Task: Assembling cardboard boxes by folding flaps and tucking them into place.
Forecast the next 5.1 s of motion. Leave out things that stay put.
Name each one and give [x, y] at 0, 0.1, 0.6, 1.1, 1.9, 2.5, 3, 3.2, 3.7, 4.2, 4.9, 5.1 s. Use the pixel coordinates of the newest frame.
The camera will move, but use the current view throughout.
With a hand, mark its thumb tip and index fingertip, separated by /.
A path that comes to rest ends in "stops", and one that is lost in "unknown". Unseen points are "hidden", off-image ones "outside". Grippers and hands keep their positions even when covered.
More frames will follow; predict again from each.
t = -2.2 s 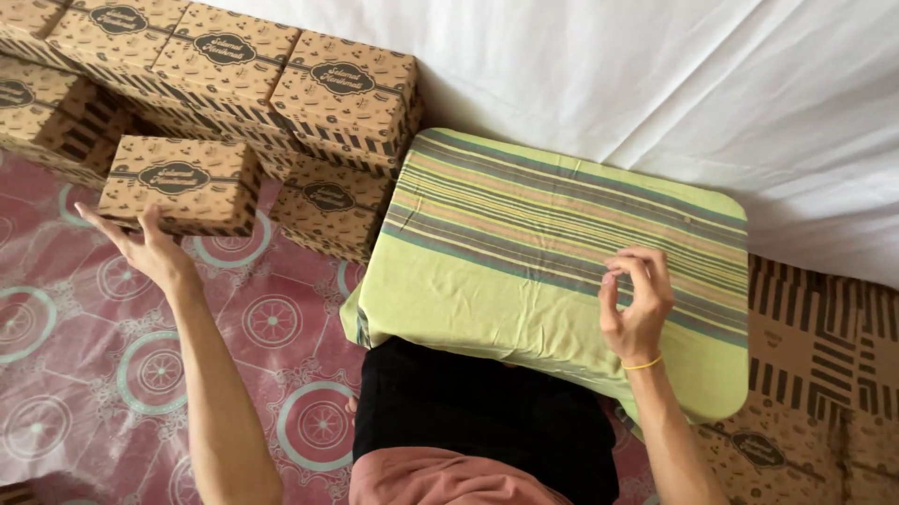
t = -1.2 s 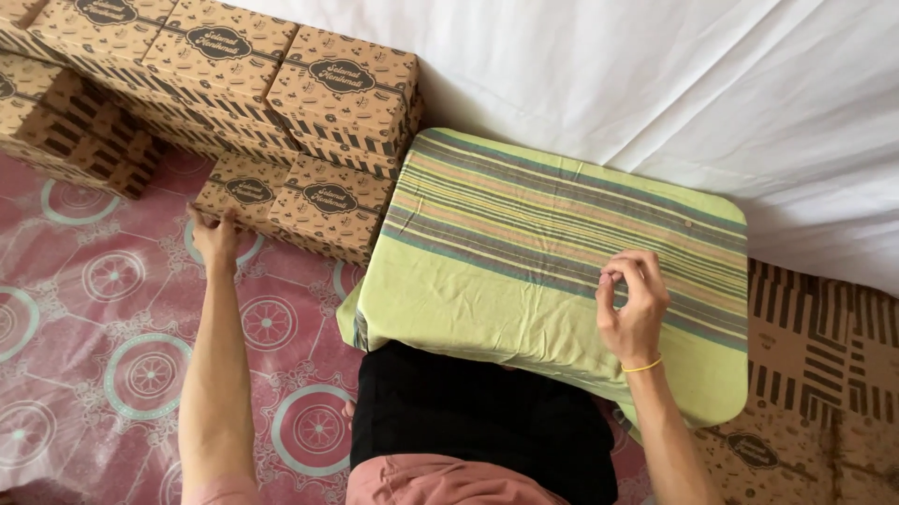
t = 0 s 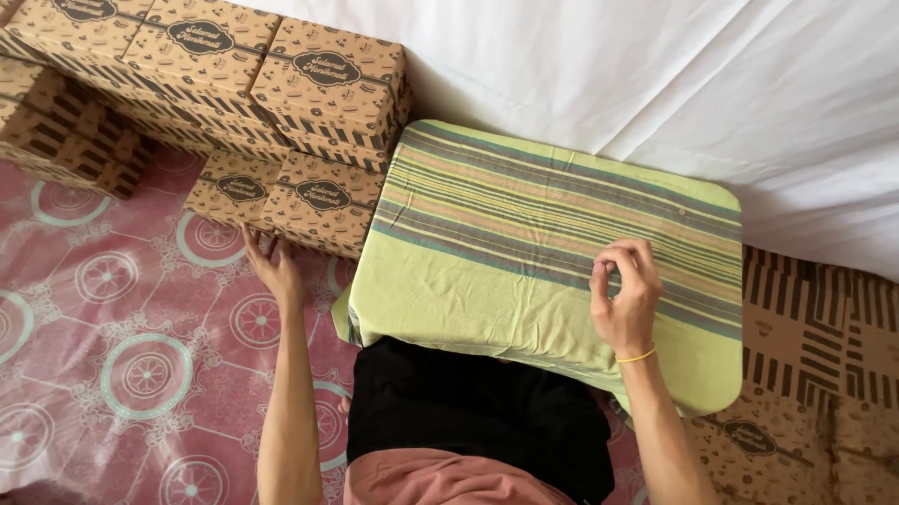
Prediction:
scalloped cardboard box blank: [771, 365] [771, 365] [771, 365] [771, 365] [771, 365] [784, 376] [806, 380] [824, 367] outside [603, 296] [556, 312] [559, 310]
left hand: [287, 243]/[242, 222] [287, 245]/[245, 221] [451, 212]/[441, 176] [463, 216]/[452, 183] [471, 216]/[458, 184] [467, 215]/[453, 184] [466, 216]/[453, 185] [466, 215]/[452, 185] [461, 223]/[449, 186] [458, 223]/[445, 184] [463, 222]/[480, 192] [473, 223]/[494, 179]
right hand: [596, 262]/[594, 269] [599, 262]/[597, 269] [611, 263]/[609, 271] [738, 289]/[738, 289] [735, 387]/[762, 377] [749, 390]/[748, 385] [809, 396]/[805, 396] [836, 400]/[836, 403] outside [723, 365]/[715, 353] [679, 285]/[704, 255] [675, 282]/[694, 238]

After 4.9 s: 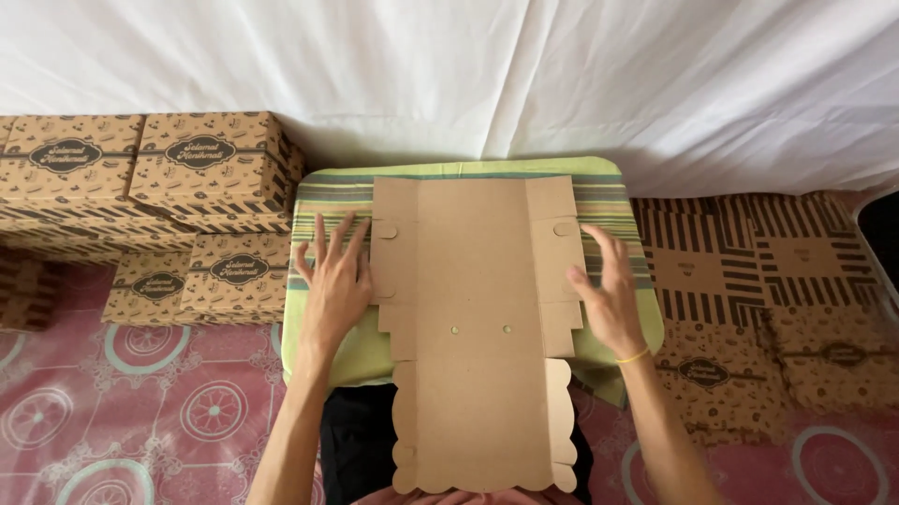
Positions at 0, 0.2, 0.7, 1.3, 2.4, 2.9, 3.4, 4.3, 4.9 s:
scalloped cardboard box blank: [479, 311] [478, 308] [491, 309] [491, 312] [491, 316] stops
left hand: [363, 256]/[372, 223] [371, 254]/[378, 208] [444, 252]/[453, 212] [461, 250]/[458, 204] [437, 226]/[436, 196] [513, 255]/[526, 215] [544, 226]/[550, 196] [555, 241]/[553, 198] [561, 249]/[558, 207]
right hand: [562, 255]/[580, 221] [556, 254]/[562, 210] [555, 236]/[561, 197] [510, 260]/[524, 190] [568, 229]/[536, 194] [545, 219]/[544, 200] [560, 218]/[559, 198] [560, 217]/[559, 206] [553, 221]/[557, 207]

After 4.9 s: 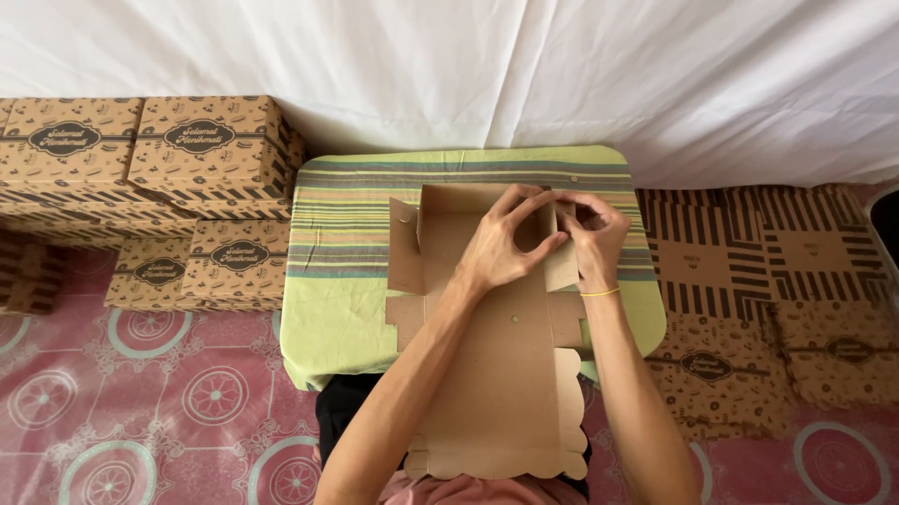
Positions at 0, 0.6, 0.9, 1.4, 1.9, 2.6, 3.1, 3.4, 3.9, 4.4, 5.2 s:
left hand: [561, 238]/[559, 195] [561, 236]/[561, 194] [561, 234]/[560, 193] [559, 235]/[559, 191] [561, 233]/[562, 189] [553, 220]/[554, 194] [552, 217]/[554, 194] [548, 213]/[551, 194] [546, 208]/[546, 208] [538, 212]/[531, 215] [520, 217]/[520, 209]
right hand: [554, 210]/[558, 196] [557, 209]/[562, 196] [558, 209]/[563, 197] [555, 207]/[561, 196] [557, 207]/[560, 195] [566, 200]/[561, 193] [566, 198]/[560, 192] [557, 199]/[554, 194] [547, 202]/[561, 168] [554, 215]/[552, 198] [534, 213]/[535, 207]

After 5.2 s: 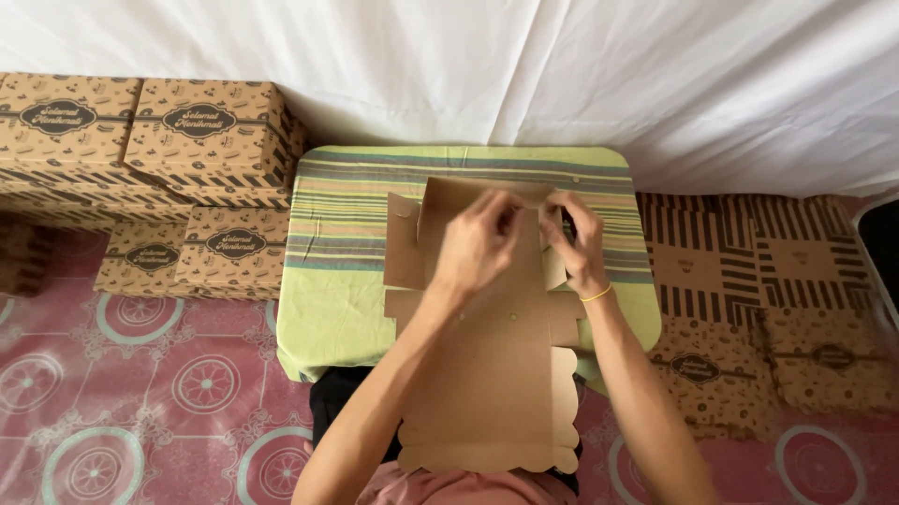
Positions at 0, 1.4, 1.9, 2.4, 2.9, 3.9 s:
left hand: [523, 219]/[523, 210] [412, 209]/[412, 195] [422, 204]/[420, 195] stops
right hand: [537, 215]/[537, 209] [434, 214]/[415, 185] [426, 216]/[414, 183] [423, 219]/[414, 184] [424, 221]/[413, 185] [423, 221]/[421, 182]

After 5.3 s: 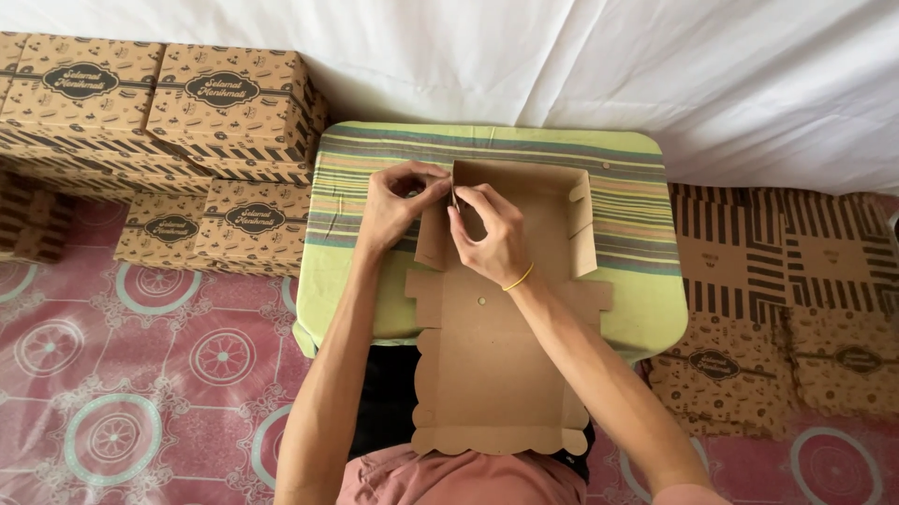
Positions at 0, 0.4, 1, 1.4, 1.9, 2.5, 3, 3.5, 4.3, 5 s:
scalloped cardboard box blank: [503, 296] [504, 295] [505, 294] [506, 294] [506, 294] [507, 295] [507, 294] [506, 293] [508, 293] [491, 264]
left hand: [450, 188]/[446, 177] [450, 189]/[445, 177] [438, 173]/[441, 169] [446, 185]/[442, 173] [442, 181]/[431, 178] [459, 188]/[469, 178] [460, 188]/[463, 184] [458, 186]/[458, 188] [462, 191]/[462, 184] [383, 198]/[384, 197]
right hand: [449, 207]/[448, 192] [442, 209]/[446, 177] [444, 213]/[443, 182] [455, 204]/[447, 180] [457, 201]/[447, 181] [465, 193]/[462, 190] [468, 187]/[465, 183] [471, 186]/[466, 185] [495, 213]/[478, 217] [603, 340]/[619, 294]

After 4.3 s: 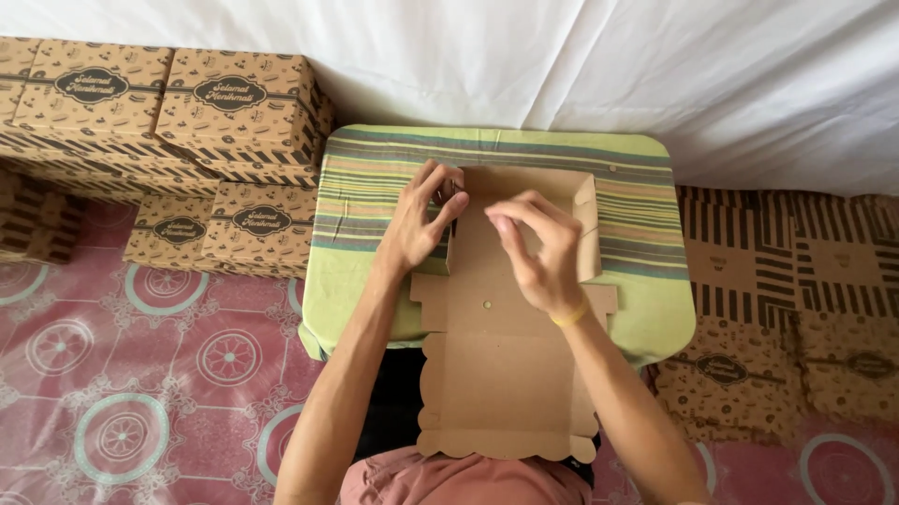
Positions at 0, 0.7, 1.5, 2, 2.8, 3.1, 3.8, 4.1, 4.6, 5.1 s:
scalloped cardboard box blank: [511, 296] [495, 267] [499, 239] [494, 238] [503, 249] [507, 249] [509, 250] [508, 248] [510, 250] [508, 157]
left hand: [467, 195]/[466, 187] [388, 201]/[389, 200] [400, 295]/[382, 287] [467, 347]/[460, 347] [430, 216]/[395, 184] [450, 224]/[433, 176] [430, 224]/[464, 185] [428, 235]/[457, 194] [429, 241]/[446, 204] [419, 174]/[432, 123]
right hand: [498, 217]/[482, 220] [607, 343]/[623, 297] [703, 187]/[683, 155] [560, 326]/[545, 289] [556, 296]/[552, 268] [569, 297]/[562, 268] [553, 307]/[564, 276] [558, 313]/[573, 282] [553, 317]/[606, 287] [575, 189]/[600, 158]

